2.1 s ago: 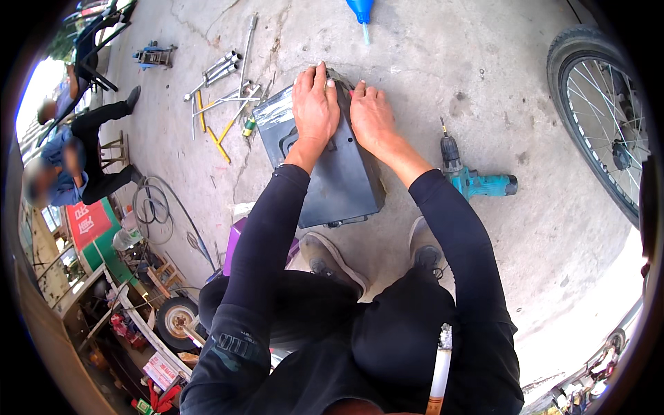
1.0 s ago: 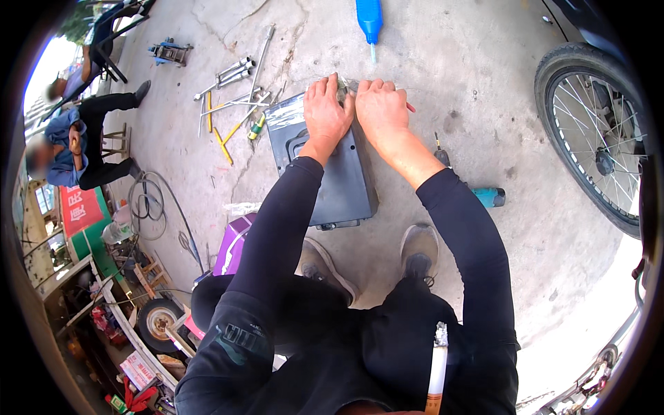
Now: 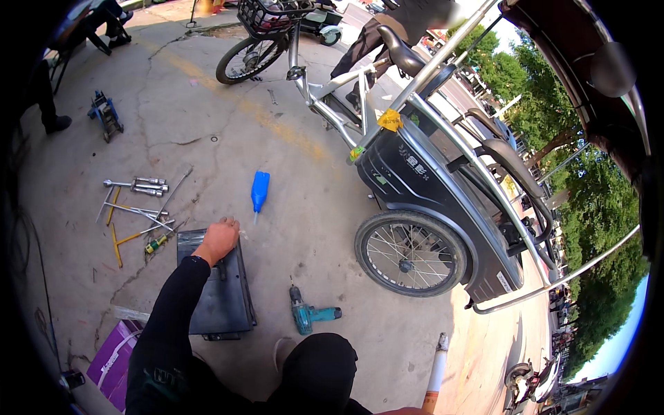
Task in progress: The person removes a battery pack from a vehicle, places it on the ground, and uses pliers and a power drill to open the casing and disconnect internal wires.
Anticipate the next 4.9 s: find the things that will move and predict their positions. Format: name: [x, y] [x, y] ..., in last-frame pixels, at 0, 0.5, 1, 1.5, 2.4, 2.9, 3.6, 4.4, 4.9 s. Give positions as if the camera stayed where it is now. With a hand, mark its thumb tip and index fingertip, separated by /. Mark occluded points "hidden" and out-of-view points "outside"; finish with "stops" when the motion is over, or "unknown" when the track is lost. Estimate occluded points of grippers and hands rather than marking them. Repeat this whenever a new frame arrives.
black plastic battery case lid: [217, 284] [217, 284] [208, 284] [209, 289] [223, 280] [228, 280] [198, 288] [159, 292] [168, 298]
strip of clear tape: [193, 239] [188, 236] [222, 225] [214, 228] [152, 243] [148, 260] [152, 255] [173, 255] [173, 255]
left hand: [239, 231]/[235, 225] [231, 226]/[229, 221] [222, 221]/[225, 217] [218, 222]/[225, 221] [119, 232]/[123, 236] [65, 279]/[63, 273] [126, 258]/[124, 262] [131, 238]/[131, 246] [158, 245]/[153, 225]
right hand: [316, 361]/[320, 359] [253, 271]/[267, 246] [214, 260]/[229, 246] [217, 260]/[229, 250] [240, 259]/[248, 262] [237, 264]/[240, 270] [198, 277]/[202, 275] [153, 304]/[161, 277] [271, 309]/[267, 299]

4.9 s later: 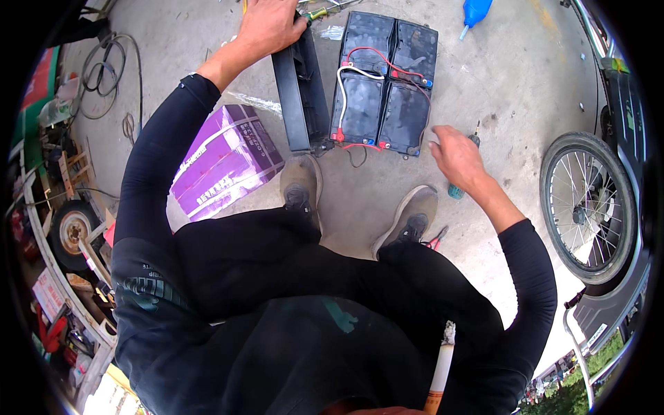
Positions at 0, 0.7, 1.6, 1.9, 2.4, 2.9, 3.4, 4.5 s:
teal cordless drill: [456, 189] [462, 177] [493, 177] [479, 161] [489, 163] [515, 171] [519, 173] [454, 174]
left hand: [301, 17]/outside [341, 163]/[330, 156] [369, 170]/[373, 153] stops
right hand: [434, 146]/[435, 132] [468, 194]/[475, 167] [476, 203]/[470, 195] [456, 177]/[458, 176] [467, 172]/[465, 170] [484, 197]/[478, 181] [488, 203]/[483, 189] [445, 199]/[449, 185]

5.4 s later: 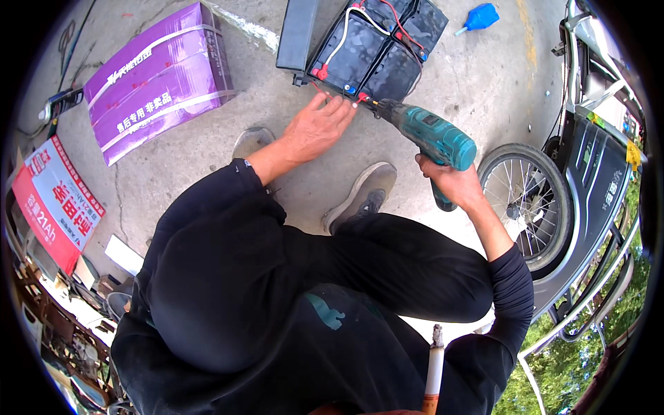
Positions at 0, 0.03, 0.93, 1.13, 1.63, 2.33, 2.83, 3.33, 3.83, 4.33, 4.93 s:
teal cordless drill: [437, 138] [437, 138] [426, 132] [410, 143] [429, 125] [429, 120] [423, 162] [388, 172] [399, 188] [422, 114] [427, 109]
thin black lead wire: hidden hidden hidden hidden hidden hidden [364, 117] [343, 98] [338, 99] stops
left hand: [337, 125]/[353, 103] [337, 125]/[354, 104] [349, 114]/[354, 106] [348, 116]/[355, 108] [356, 115]/[354, 106] [364, 101]/[363, 93] [359, 121]/[360, 112] [347, 123]/[344, 120] [335, 126]/[334, 123] [333, 126]/[332, 122] [316, 131]/[318, 120]
right hand: [419, 160]/[422, 151] [419, 160]/[422, 150] [420, 151]/[426, 144] [423, 151]/[426, 143] [424, 147]/[430, 138] [427, 144]/[429, 134] [433, 177]/[433, 160] [409, 174]/[411, 160] [424, 177]/[419, 163] [406, 143]/[409, 126] [406, 135]/[410, 124]

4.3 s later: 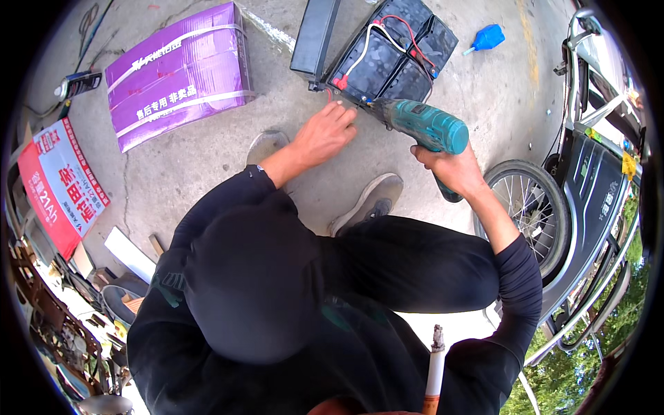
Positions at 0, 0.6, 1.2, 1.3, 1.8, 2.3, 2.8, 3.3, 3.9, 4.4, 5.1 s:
teal cordless drill: [431, 127] [436, 122] [436, 121] [436, 122] [412, 139] [415, 123] [414, 124] [420, 118] [407, 138] [408, 178] [455, 137]
thin black lead wire: [352, 110] [351, 111] [351, 111] [351, 111] [351, 111] [356, 103] [354, 104] hidden hidden [335, 108] hidden
left hand: [347, 135]/[345, 131] [330, 139]/[331, 128] [328, 136]/[328, 128] [327, 135]/[328, 127] [326, 129]/[327, 126] [345, 121]/[347, 115] [339, 121]/[341, 115] [340, 115]/[340, 112] [342, 110]/[341, 107] [319, 115]/[317, 109] [350, 86]/[341, 77]
right hand: [416, 152]/[418, 137] [416, 145]/[420, 135] [419, 148]/[421, 135] [419, 148]/[422, 135] [424, 141]/[428, 131] [417, 140]/[426, 130] [421, 143]/[428, 133] [424, 139]/[430, 131] [426, 148]/[424, 132] [424, 184]/[424, 169] [437, 158]/[442, 140]

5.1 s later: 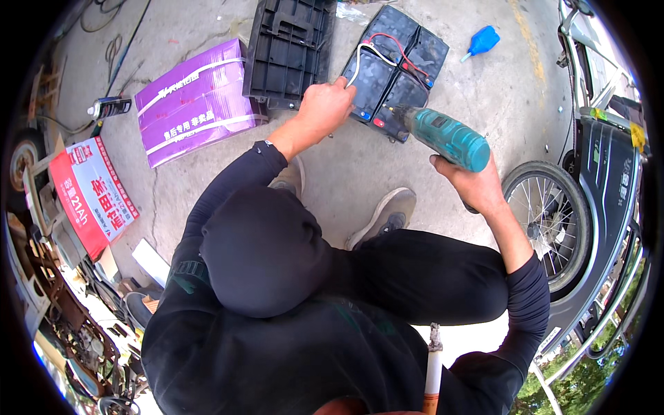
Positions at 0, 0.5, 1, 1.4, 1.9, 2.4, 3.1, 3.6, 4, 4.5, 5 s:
teal cordless drill: [450, 139] [434, 113] [412, 109] [422, 109] [416, 107] [411, 105] [402, 108] [393, 115] [397, 107] [399, 101] [392, 131]
left hand: [352, 105]/[343, 97] [345, 111]/[338, 106] [347, 112]/[340, 102] [347, 113]/[345, 105] [345, 116]/[341, 112] [345, 119]/[340, 115] [347, 127]/[343, 122] [341, 117]/[343, 106] [346, 115]/[345, 108] [351, 109]/[348, 102] [350, 108]/[347, 102]
right hand: [435, 162]/[439, 144] [411, 139]/[414, 131] [393, 136]/[398, 129] [402, 139]/[403, 129] [396, 134]/[398, 128] [392, 133]/[395, 126] [397, 136]/[400, 127] [405, 130]/[403, 121] [405, 129]/[409, 121] [403, 118]/[405, 114] [409, 131]/[404, 119]

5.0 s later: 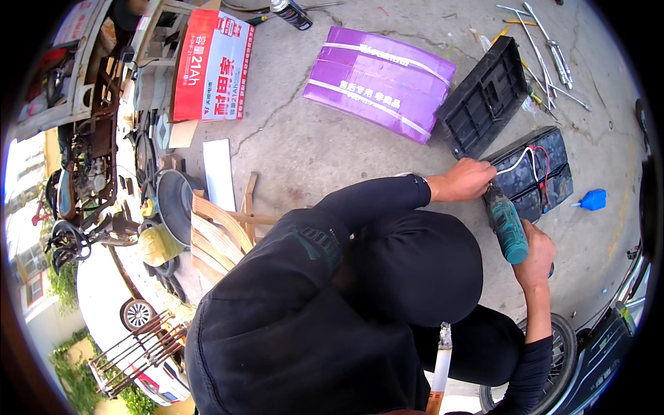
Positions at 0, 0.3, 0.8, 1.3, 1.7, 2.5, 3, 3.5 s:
teal cordless drill: [507, 227] [531, 228] [535, 245] [540, 251] [549, 254] [543, 275] [553, 258] [549, 267]
left hand: [487, 184]/[488, 179] [484, 179]/[485, 175] [484, 183]/[486, 178] [485, 185]/[485, 182] [483, 177]/[481, 171] [480, 132]/[479, 134] [526, 157]/[516, 162] [530, 171]/[532, 169]
right hand: [518, 237]/[521, 225] [524, 246]/[530, 240] [525, 258]/[530, 258] [527, 261]/[532, 260] [530, 262]/[535, 259] [524, 278]/[527, 276] [534, 262]/[536, 262] [532, 268]/[535, 265]

